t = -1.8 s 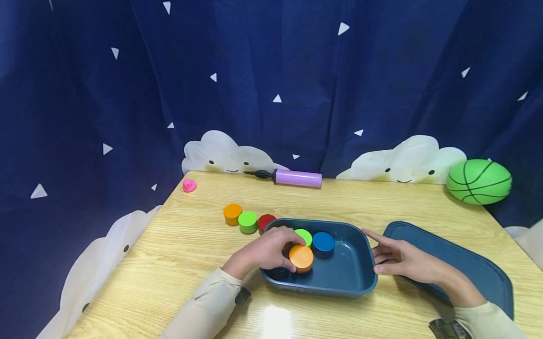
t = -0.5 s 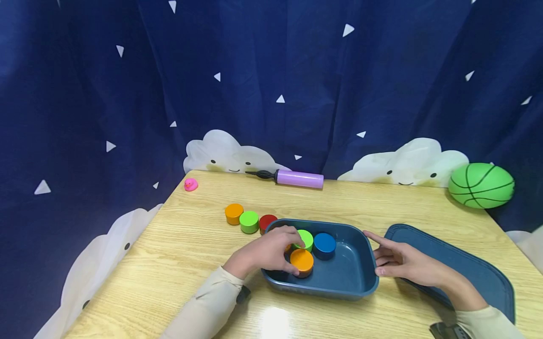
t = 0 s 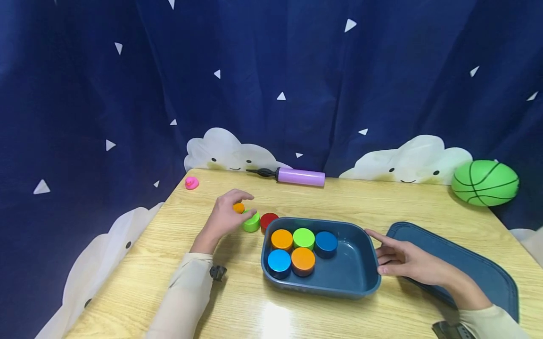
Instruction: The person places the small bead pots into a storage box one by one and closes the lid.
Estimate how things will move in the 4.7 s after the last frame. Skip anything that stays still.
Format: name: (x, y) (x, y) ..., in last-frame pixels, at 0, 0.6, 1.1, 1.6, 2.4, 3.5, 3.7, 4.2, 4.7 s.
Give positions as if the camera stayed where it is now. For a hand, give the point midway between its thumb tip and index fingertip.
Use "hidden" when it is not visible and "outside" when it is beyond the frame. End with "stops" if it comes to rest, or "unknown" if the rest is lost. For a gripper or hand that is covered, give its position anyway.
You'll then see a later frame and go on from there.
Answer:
orange bead pot: (238, 208) (235, 211) (237, 214) (238, 204) (285, 217) (327, 253) (328, 253) (329, 258) (329, 261)
left hand: (258, 206) (239, 208) (238, 211) (238, 203) (286, 215) (328, 251) (329, 252) (330, 256) (331, 258)

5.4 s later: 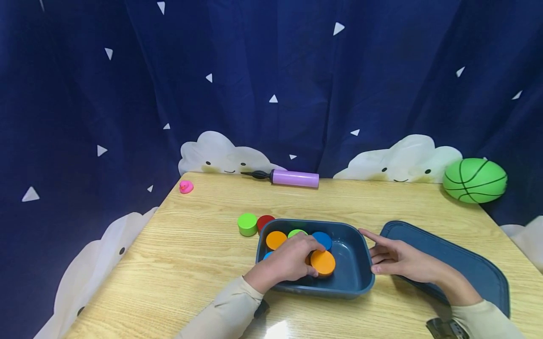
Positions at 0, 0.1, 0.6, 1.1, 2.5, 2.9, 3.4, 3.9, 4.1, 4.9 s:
green bead pot: (247, 224) (247, 224) (247, 224) (247, 224) (247, 224) (248, 224) (248, 225) (247, 224) (246, 222) (268, 213)
left hand: (324, 263) (324, 263) (323, 264) (321, 266) (247, 215) (249, 219) (251, 221) (250, 219) (250, 217) (273, 211)

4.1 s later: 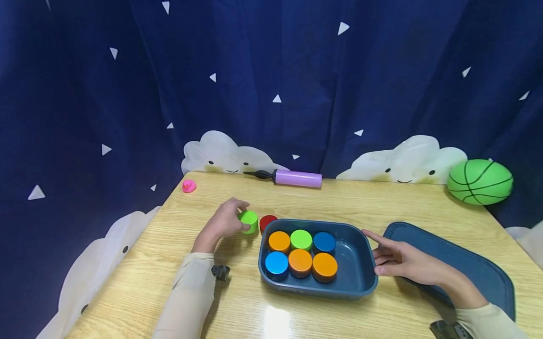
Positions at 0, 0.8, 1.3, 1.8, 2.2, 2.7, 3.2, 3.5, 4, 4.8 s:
green bead pot: (249, 221) (271, 213) (299, 220) (313, 232) (323, 234) (324, 236) (327, 245) (328, 246) (328, 245) (350, 240)
left hand: (252, 216) (276, 211) (306, 219) (319, 232) (327, 234) (329, 237) (331, 245) (333, 246) (333, 243) (352, 240)

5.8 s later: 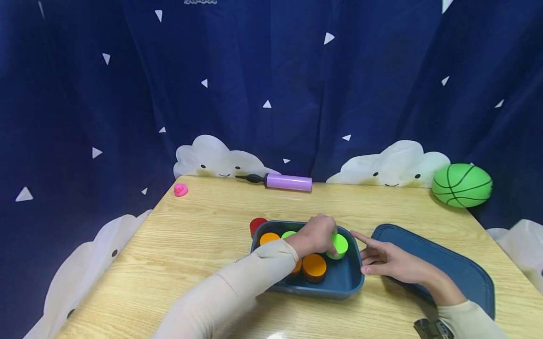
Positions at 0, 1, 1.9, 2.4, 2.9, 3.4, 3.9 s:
red bead pot: (257, 225) (257, 225) (257, 225) (259, 224) (256, 219) (286, 217) (320, 244)
left hand: (338, 251) (333, 243) (262, 210) (259, 223) (259, 218) (287, 214) (324, 243)

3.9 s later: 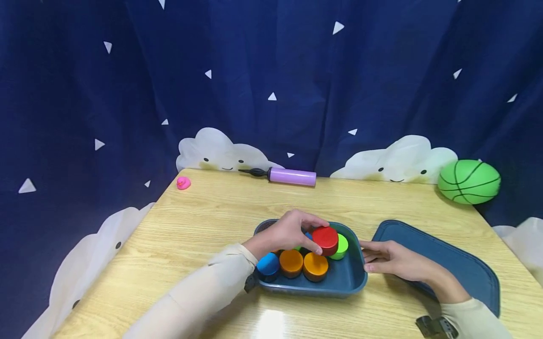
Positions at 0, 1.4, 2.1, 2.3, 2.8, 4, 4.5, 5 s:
red bead pot: (325, 240) (345, 264) (343, 271) stops
left hand: (329, 239) (349, 264) (347, 272) (346, 272) (346, 268) (246, 225) (250, 230) (267, 223)
right hand: (362, 253) (361, 254) (361, 253) (361, 253) (361, 253) (361, 253) (369, 241) (422, 237)

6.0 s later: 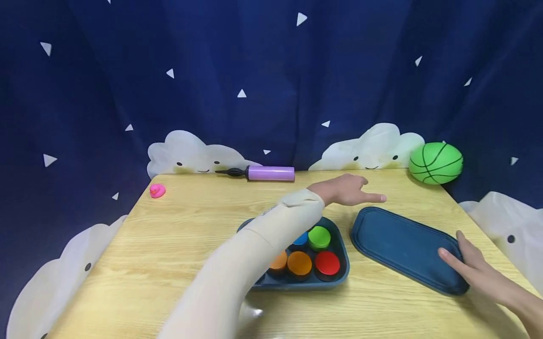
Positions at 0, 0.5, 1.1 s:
left hand: (377, 191) (384, 206) (389, 207)

